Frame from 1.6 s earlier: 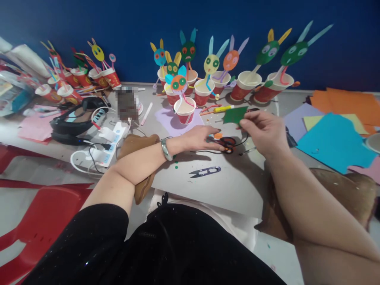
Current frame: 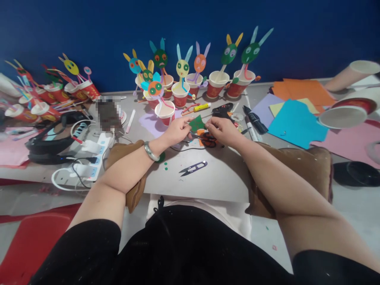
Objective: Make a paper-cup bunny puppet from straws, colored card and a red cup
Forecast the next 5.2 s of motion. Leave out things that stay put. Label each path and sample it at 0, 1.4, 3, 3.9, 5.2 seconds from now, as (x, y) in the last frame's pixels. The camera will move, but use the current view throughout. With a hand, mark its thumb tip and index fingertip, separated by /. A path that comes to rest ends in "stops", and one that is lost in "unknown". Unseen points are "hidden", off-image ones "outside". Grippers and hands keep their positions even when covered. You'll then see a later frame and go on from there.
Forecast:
green card piece: (197, 124) (198, 124) (202, 127) (200, 119) (186, 106)
black-handled scissors: (206, 140) (206, 140) (210, 138) (230, 101) (210, 119)
left hand: (189, 129)/(198, 122) (192, 131)/(194, 129) (197, 129)/(196, 136) (203, 123)/(198, 126) (184, 111)/(188, 106)
right hand: (205, 125)/(209, 131) (205, 123)/(211, 129) (211, 139)/(216, 139) (220, 112)/(220, 110) (199, 135)/(201, 125)

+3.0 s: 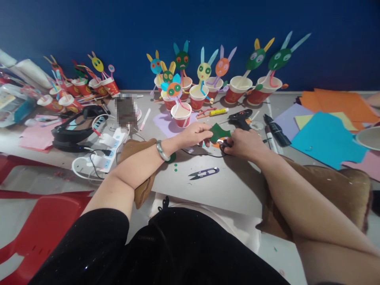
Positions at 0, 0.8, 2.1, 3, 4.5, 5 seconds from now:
green card piece: (218, 132) (218, 124) (204, 110) (206, 109) (212, 116) (212, 116)
black-handled scissors: (224, 145) (254, 109) (231, 126) (229, 127) (219, 133) (218, 133)
left hand: (213, 134)/(211, 141) (221, 129)/(215, 131) (201, 115)/(206, 110) (204, 114)/(200, 113) (209, 121)/(203, 125) (209, 121)/(203, 125)
right hand: (225, 146)/(230, 146) (240, 119)/(240, 117) (214, 140)/(217, 131) (213, 139)/(224, 135) (215, 141)/(222, 146) (215, 141)/(223, 145)

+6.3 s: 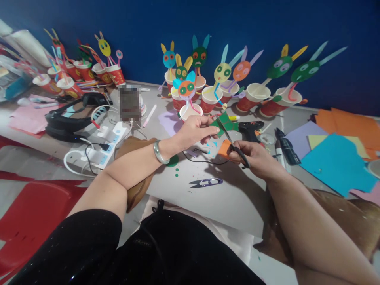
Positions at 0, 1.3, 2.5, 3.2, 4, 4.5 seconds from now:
green card piece: (224, 124) (224, 128) (225, 134) (226, 144) (226, 126) (227, 124)
black-handled scissors: (232, 144) (233, 146) (242, 151) (246, 136) (255, 133) (232, 146)
left hand: (219, 128)/(213, 132) (223, 136)/(219, 126) (219, 132)/(217, 133) (233, 147)/(217, 147) (235, 128)/(221, 134) (239, 125)/(225, 132)
right hand: (223, 156)/(237, 157) (230, 163)/(243, 156) (235, 155)/(252, 154) (224, 145)/(236, 147) (237, 141)/(234, 145) (224, 160)/(219, 153)

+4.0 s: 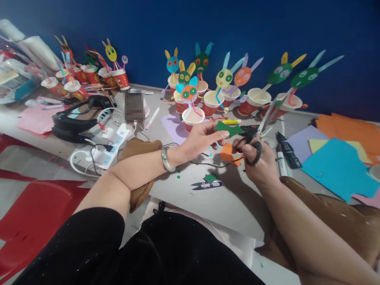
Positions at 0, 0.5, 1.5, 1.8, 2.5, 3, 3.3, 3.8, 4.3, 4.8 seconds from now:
black-handled scissors: (257, 137) (234, 149) stops
right hand: (239, 145)/(236, 148) (226, 163)/(221, 156) (227, 160)/(226, 159) (227, 160)/(226, 160) (227, 160)/(225, 160) (228, 161)/(227, 161) (229, 162)/(228, 163) (231, 164)/(230, 163) stops

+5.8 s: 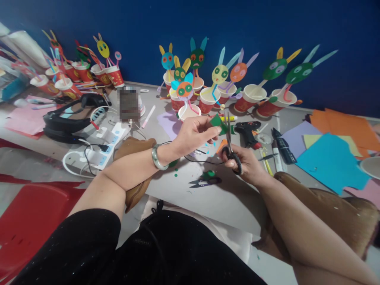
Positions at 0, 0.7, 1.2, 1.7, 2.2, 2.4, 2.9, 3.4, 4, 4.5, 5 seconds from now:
left hand: (232, 128)/(215, 133) (234, 129)/(217, 136) (231, 134)/(216, 137) (231, 134)/(216, 136) (231, 132)/(210, 138) (230, 134)/(209, 139) (228, 135)/(207, 138) (232, 134)/(210, 138) (225, 135)/(210, 138) (227, 135)/(211, 138) (223, 137)/(211, 140)

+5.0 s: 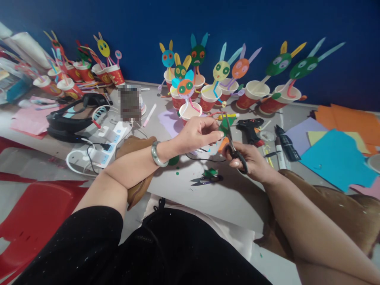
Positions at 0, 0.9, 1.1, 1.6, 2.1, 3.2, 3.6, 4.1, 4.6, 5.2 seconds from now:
green card piece: (226, 123) (229, 122) (228, 123) (228, 124) (228, 125) (228, 128) (228, 128) (227, 130) stops
left hand: (225, 134)/(213, 138) (230, 132)/(215, 135) (233, 133)/(214, 137) (226, 132)/(210, 137) (224, 132)/(210, 136) (225, 130)/(211, 134) (233, 132)/(211, 136) (228, 134)/(209, 137) (224, 132)/(208, 135) (223, 133)/(208, 137)

